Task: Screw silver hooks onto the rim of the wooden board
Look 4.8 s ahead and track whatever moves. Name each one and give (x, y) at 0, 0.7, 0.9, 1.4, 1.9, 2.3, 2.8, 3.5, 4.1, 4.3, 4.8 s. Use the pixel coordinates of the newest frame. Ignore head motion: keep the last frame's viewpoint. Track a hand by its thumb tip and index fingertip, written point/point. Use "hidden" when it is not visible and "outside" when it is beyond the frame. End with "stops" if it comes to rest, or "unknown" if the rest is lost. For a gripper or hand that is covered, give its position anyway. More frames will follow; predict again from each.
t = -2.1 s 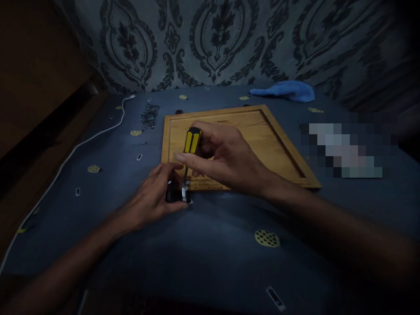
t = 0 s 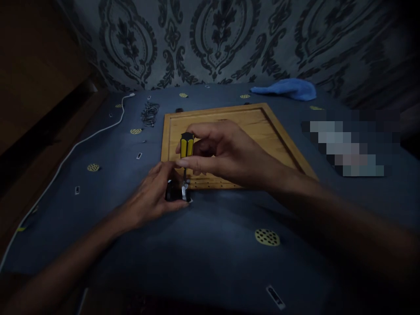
yellow and black screwdriver: (186, 153) (187, 155) (185, 157) (191, 149) (188, 153) (187, 157) (184, 157) (184, 157) (184, 156) (197, 133) (211, 143)
left hand: (187, 199)/(183, 174) (186, 198)/(184, 174) (186, 199)/(184, 171) (186, 199)/(184, 170) (186, 199)/(182, 177) (186, 199)/(184, 174) (185, 198)/(181, 179) (185, 199)/(181, 179) (185, 198)/(180, 179) (186, 198)/(183, 170) (181, 185)/(176, 165)
right hand: (174, 168)/(193, 160) (177, 167)/(179, 158) (174, 170)/(194, 170) (170, 154)/(197, 156) (171, 159)/(190, 161) (177, 170)/(190, 174) (171, 160)/(200, 162) (172, 160)/(203, 162) (169, 161)/(200, 163) (174, 137)/(205, 144) (195, 147)/(210, 149)

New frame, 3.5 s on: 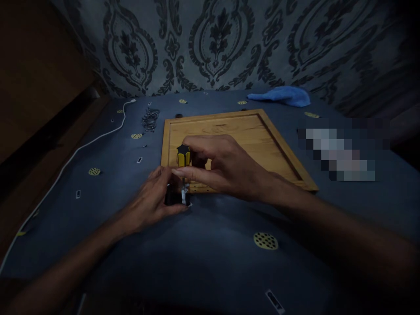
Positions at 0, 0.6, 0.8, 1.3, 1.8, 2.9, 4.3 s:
yellow and black screwdriver: (184, 162) (184, 162) (196, 140) (209, 149) (198, 152) (193, 159) (184, 161)
left hand: (185, 202)/(181, 182) (184, 202)/(179, 183) (186, 202)/(183, 174) (181, 189)/(176, 169) (182, 167)/(181, 150) (191, 205)/(187, 173) (188, 204)/(189, 176)
right hand: (172, 165)/(201, 167) (169, 166)/(199, 168) (174, 144)/(203, 151) (194, 153)/(209, 154) (182, 159)/(197, 162) (180, 171)/(194, 171) (171, 174)/(188, 173)

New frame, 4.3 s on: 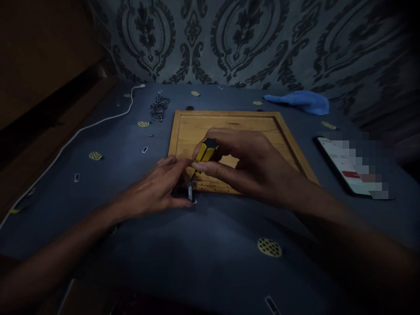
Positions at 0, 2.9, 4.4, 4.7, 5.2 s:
yellow and black screwdriver: (204, 156) (210, 166) stops
small metal screw: (152, 136) (152, 136) hidden hidden (188, 169)
left hand: (195, 201)/(198, 172) (119, 106)/(123, 102) (144, 137)/(148, 141) (141, 137)/(147, 139) (186, 170)/(188, 169)
right hand: (189, 169)/(204, 170) (216, 165)/(214, 165) (219, 162)/(216, 166) (220, 176)/(216, 181) (208, 188)/(198, 186)

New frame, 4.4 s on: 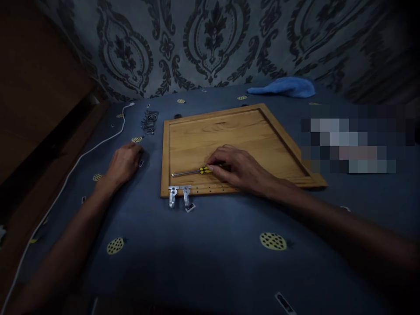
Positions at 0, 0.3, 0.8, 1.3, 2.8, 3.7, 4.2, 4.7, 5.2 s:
small metal screw: hidden hidden (177, 179) (188, 184) (188, 185) stops
left hand: (139, 153)/(144, 156) (136, 153)/(143, 154) (176, 178)/(179, 177) (189, 186)/(193, 186) (194, 188)/(192, 185) (189, 194)/(193, 177) stops
right hand: (209, 165)/(208, 169) (209, 179)/(207, 184) (201, 192)/(193, 191) stops

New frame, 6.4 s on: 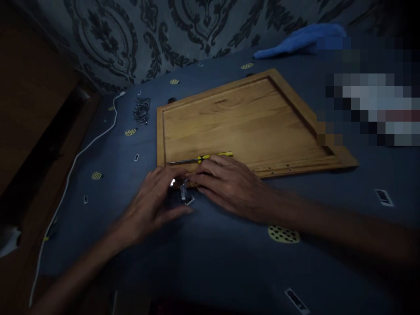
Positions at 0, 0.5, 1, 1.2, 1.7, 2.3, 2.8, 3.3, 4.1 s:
yellow and black screwdriver: (202, 158) (202, 158) (206, 159) (214, 148) (185, 147) (182, 159) (183, 159) (158, 154) (153, 160)
left hand: (194, 207)/(191, 176) (189, 200)/(182, 170) (187, 200)/(179, 167) (189, 200)/(179, 169) (188, 199)/(176, 165) (188, 200)/(176, 166) (187, 199)/(176, 166) (187, 198)/(177, 168) (187, 198)/(178, 176)
right hand: (197, 185)/(190, 181) (198, 183)/(189, 180) (213, 160)/(210, 159) (216, 151)/(217, 147) (167, 142)/(185, 133) (173, 153)/(182, 154) (170, 162)/(181, 156) (148, 158)/(137, 138) (146, 161)/(119, 148)

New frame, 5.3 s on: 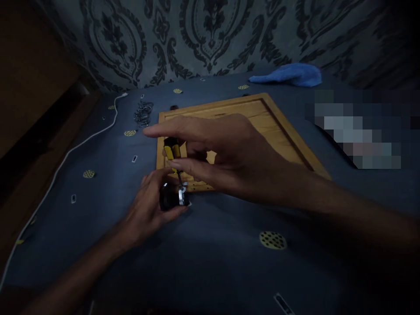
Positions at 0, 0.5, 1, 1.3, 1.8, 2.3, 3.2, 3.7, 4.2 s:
yellow and black screwdriver: (174, 155) (174, 155) (172, 160) (180, 148) (181, 151) (177, 157) (177, 158) (182, 151) (181, 152)
left hand: (183, 202)/(177, 173) (183, 202)/(174, 173) (183, 201)/(173, 182) (184, 203)/(175, 172) (184, 203)/(178, 171) (185, 205)/(179, 177) (184, 202)/(179, 172) stops
right hand: (168, 163)/(144, 133) (168, 159)/(150, 137) (160, 171)/(173, 165) (162, 152)/(181, 150) (165, 153)/(184, 155) (166, 163)/(187, 167) (165, 166)/(184, 164) (163, 155)/(187, 154) (164, 156)/(187, 158)

